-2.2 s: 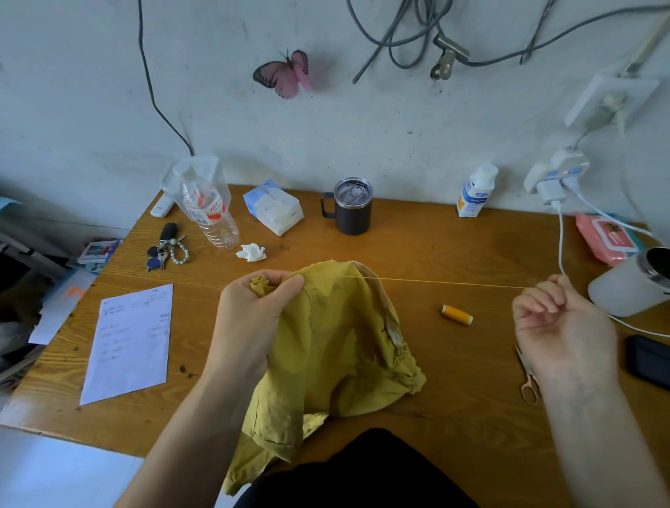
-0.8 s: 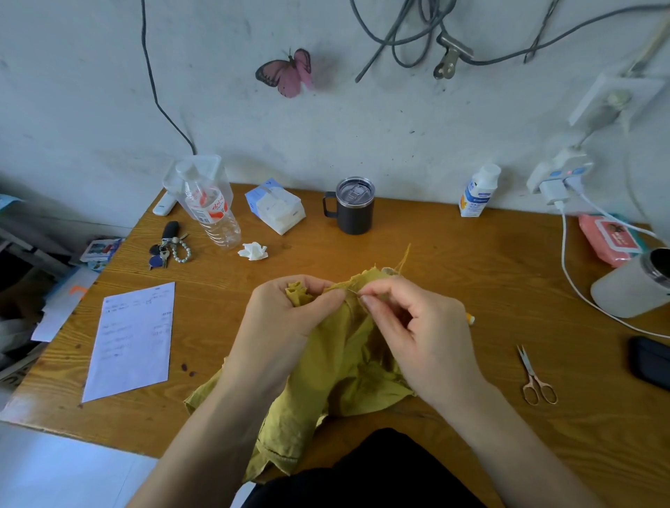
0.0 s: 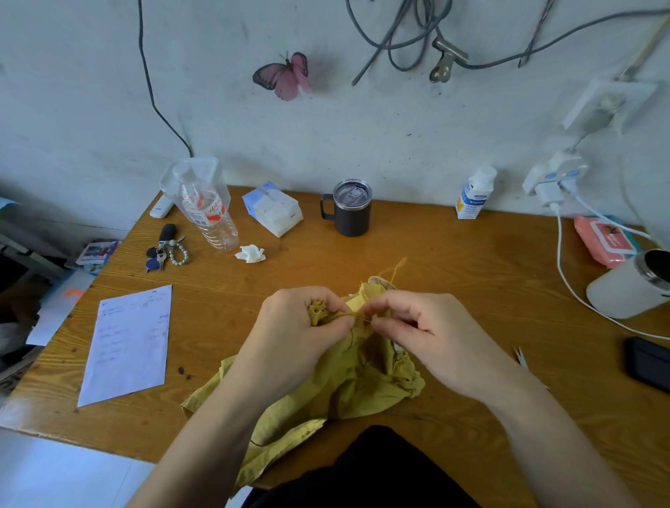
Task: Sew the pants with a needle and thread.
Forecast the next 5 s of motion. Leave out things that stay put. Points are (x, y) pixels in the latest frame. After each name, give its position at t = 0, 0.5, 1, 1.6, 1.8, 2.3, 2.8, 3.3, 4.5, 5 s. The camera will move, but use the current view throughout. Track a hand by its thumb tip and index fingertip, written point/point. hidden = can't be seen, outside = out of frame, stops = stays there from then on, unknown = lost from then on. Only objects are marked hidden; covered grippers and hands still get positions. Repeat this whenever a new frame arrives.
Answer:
mustard yellow pants: (335, 372) (351, 383) (364, 389) (356, 384) (360, 387) (368, 383) (341, 382) (338, 386) (343, 379) (341, 388)
sewing needle with yellow thread: (363, 317) (365, 311) (374, 314) (373, 309) (374, 312) (376, 313) (381, 320) (386, 325) (377, 317) (370, 318)
left hand: (352, 312)/(359, 323) (359, 308)/(361, 315) (368, 319)/(381, 323) (361, 308)/(371, 308) (364, 312)/(373, 313) (373, 318)/(378, 319) (372, 320)/(376, 328) (383, 331)/(388, 338) (379, 318)/(382, 329) (389, 322)/(397, 333)
right hand: (367, 318)/(346, 309) (364, 316)/(362, 316) (376, 314)/(371, 317) (374, 313)/(371, 316) (376, 323)/(375, 322) (380, 312)/(372, 316) (380, 319)/(378, 335) (383, 325)/(387, 346) (429, 280)/(435, 255) (376, 308)/(374, 309)

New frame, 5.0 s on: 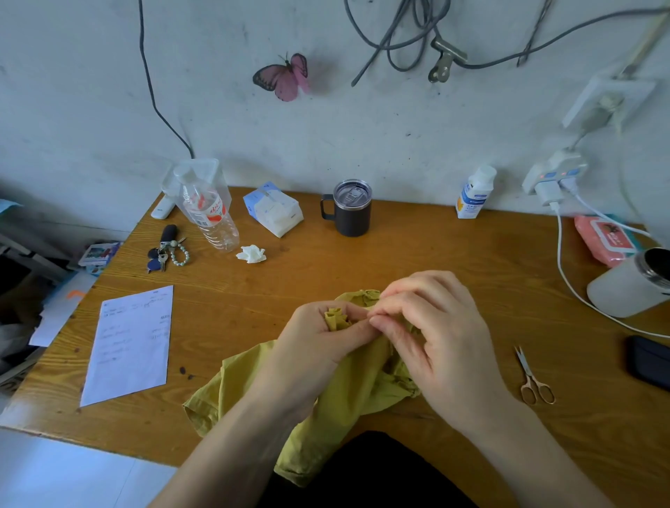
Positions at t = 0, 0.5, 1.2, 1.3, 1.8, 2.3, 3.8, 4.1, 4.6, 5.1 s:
mustard yellow pants: (340, 385) (345, 389) (351, 393) (284, 368) (324, 367) (322, 357) (322, 369) (325, 368) (329, 374) (334, 378)
sewing needle with yellow thread: (370, 316) (371, 319) (374, 325) (375, 312) (482, 266) (555, 275) (353, 303) (359, 308) (366, 312) (370, 311)
left hand: (388, 319)/(396, 330) (384, 322)/(390, 338) (385, 330)/(389, 345) (388, 335)/(391, 353) (328, 294)/(344, 297) (305, 280)/(317, 283) (343, 299)/(355, 300) (345, 304)/(357, 309) (351, 306)/(355, 312) (359, 310)/(363, 314)
right hand: (375, 306)/(373, 307) (376, 310)/(368, 313) (383, 305)/(372, 309) (382, 299)/(370, 301) (486, 270)/(477, 274) (550, 277)/(551, 279) (360, 304)/(356, 317) (361, 311)/(348, 291) (364, 314)/(355, 319) (367, 314)/(360, 317)

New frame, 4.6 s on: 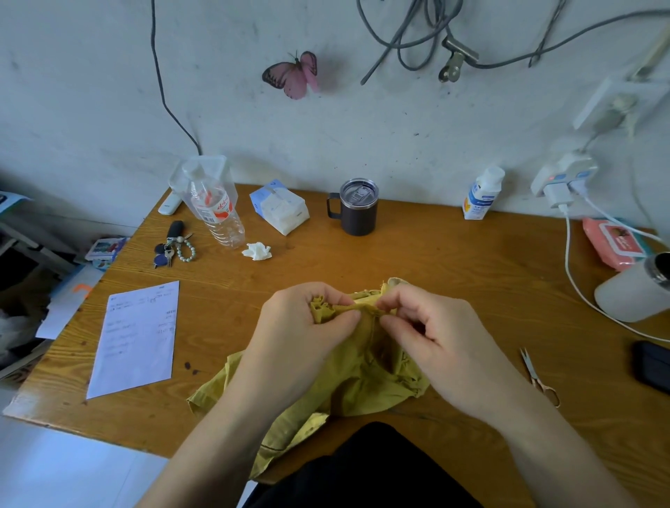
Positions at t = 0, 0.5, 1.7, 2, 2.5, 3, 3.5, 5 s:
mustard yellow pants: (337, 372) (341, 376) (337, 379) (338, 380) (339, 378) (340, 378) (340, 376) (328, 357)
sewing needle with yellow thread: (375, 311) (378, 310) (389, 324) (381, 323) (379, 321) (373, 311) (371, 308) (542, 272)
left hand: (359, 305)/(364, 310) (367, 308)/(372, 313) (381, 331)/(384, 332) (384, 330)/(387, 331) (380, 328)/(384, 332) (384, 323)/(388, 324) (378, 316)/(386, 320) (329, 283)/(341, 283)
right hand: (373, 313)/(364, 317) (375, 313)/(368, 316) (390, 334)/(380, 336) (381, 321)/(381, 339) (390, 316)/(379, 309) (371, 313)/(368, 299) (379, 300)/(375, 299) (536, 279)/(539, 275)

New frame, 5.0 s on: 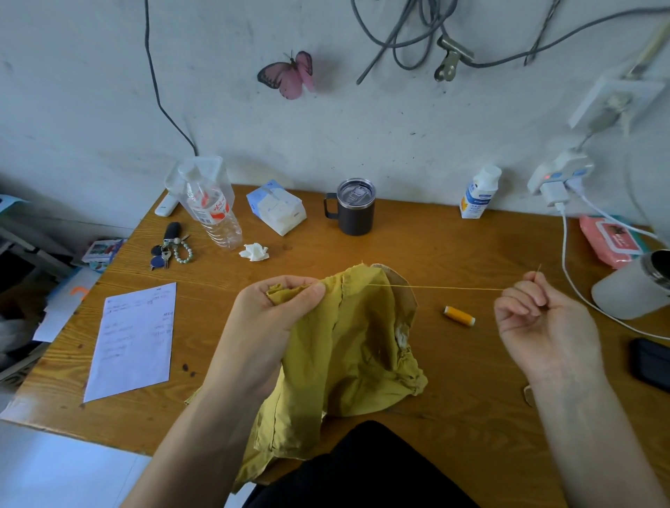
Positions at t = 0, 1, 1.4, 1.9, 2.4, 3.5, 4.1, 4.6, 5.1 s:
mustard yellow pants: (325, 358) (330, 366) (333, 367) (339, 370) (346, 374) (343, 376) (344, 379) stops
sewing needle with yellow thread: (538, 271) (393, 295) (366, 300) (378, 318) (386, 310) (397, 316) (391, 320) (386, 318) (380, 315)
left hand: (325, 284)/(337, 284) (350, 289)/(363, 292) (354, 292)/(366, 296) (363, 305)/(372, 312) (371, 307)/(373, 315) (378, 311)/(386, 322) (392, 328)/(393, 329) (391, 326)/(396, 329) (393, 320)/(394, 330)
right hand: (532, 278)/(535, 274) (402, 294)/(385, 298) (380, 304)/(366, 304) (383, 320)/(356, 290) (386, 316)/(372, 315) (397, 323)/(381, 324) (385, 321)/(388, 338) (386, 321)/(386, 311) (388, 303)/(380, 305)

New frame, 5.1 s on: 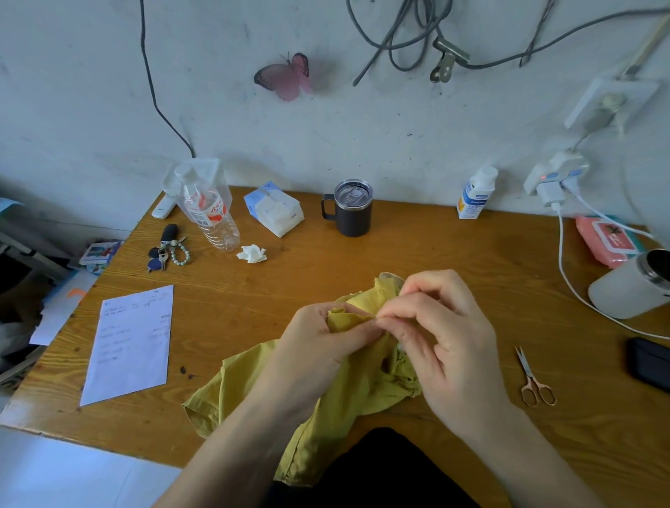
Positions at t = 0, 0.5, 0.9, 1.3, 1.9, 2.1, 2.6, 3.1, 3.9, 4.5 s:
mustard yellow pants: (345, 382) (351, 387) (348, 376) (334, 369) (325, 360) (324, 361) (320, 358) (331, 366) (341, 374) (345, 380)
sewing needle with yellow thread: (376, 316) (382, 315) (421, 266) (487, 261) (529, 274) (536, 276) (546, 279) (415, 284) (370, 304) (379, 311)
left hand: (390, 321)/(390, 332) (390, 316)/(391, 333) (365, 302)/(376, 316) (348, 290)/(359, 297) (321, 276)/(335, 280) (318, 275)/(331, 281) (314, 271)/(327, 272) (341, 286)/(358, 293) (358, 298)/(370, 307) (366, 306)/(371, 312)
right hand: (384, 305)/(377, 307) (390, 304)/(382, 300) (416, 269)/(405, 282) (482, 267)/(478, 268) (521, 279)/(521, 279) (529, 283)/(528, 280) (539, 285)/(538, 281) (419, 283)/(408, 291) (378, 304)/(370, 299) (380, 314)/(370, 314)

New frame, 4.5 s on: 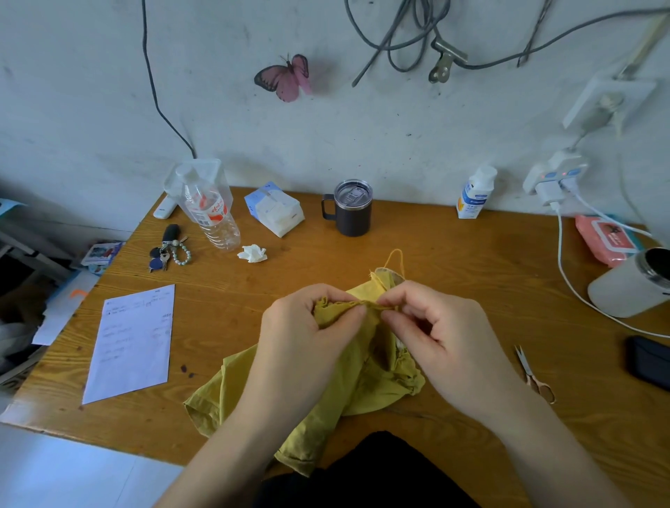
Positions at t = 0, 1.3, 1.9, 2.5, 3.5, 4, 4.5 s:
mustard yellow pants: (343, 375) (338, 380) (341, 380) (344, 382) (348, 381) (332, 364) (328, 359)
sewing needle with yellow thread: (377, 307) (390, 319) (382, 308) (368, 304) (464, 249) (529, 260) (567, 265)
left hand: (364, 302)/(369, 308) (381, 325)/(385, 326) (384, 322)/(393, 332) (383, 317)/(390, 322) (376, 312)/(380, 326) (347, 286)/(359, 289) (335, 279)/(346, 275)
right hand: (377, 310)/(368, 310) (394, 329)/(382, 334) (393, 311)/(380, 306) (377, 305)/(373, 295) (449, 261)/(442, 274) (519, 265)/(521, 269) (558, 270)/(556, 271)

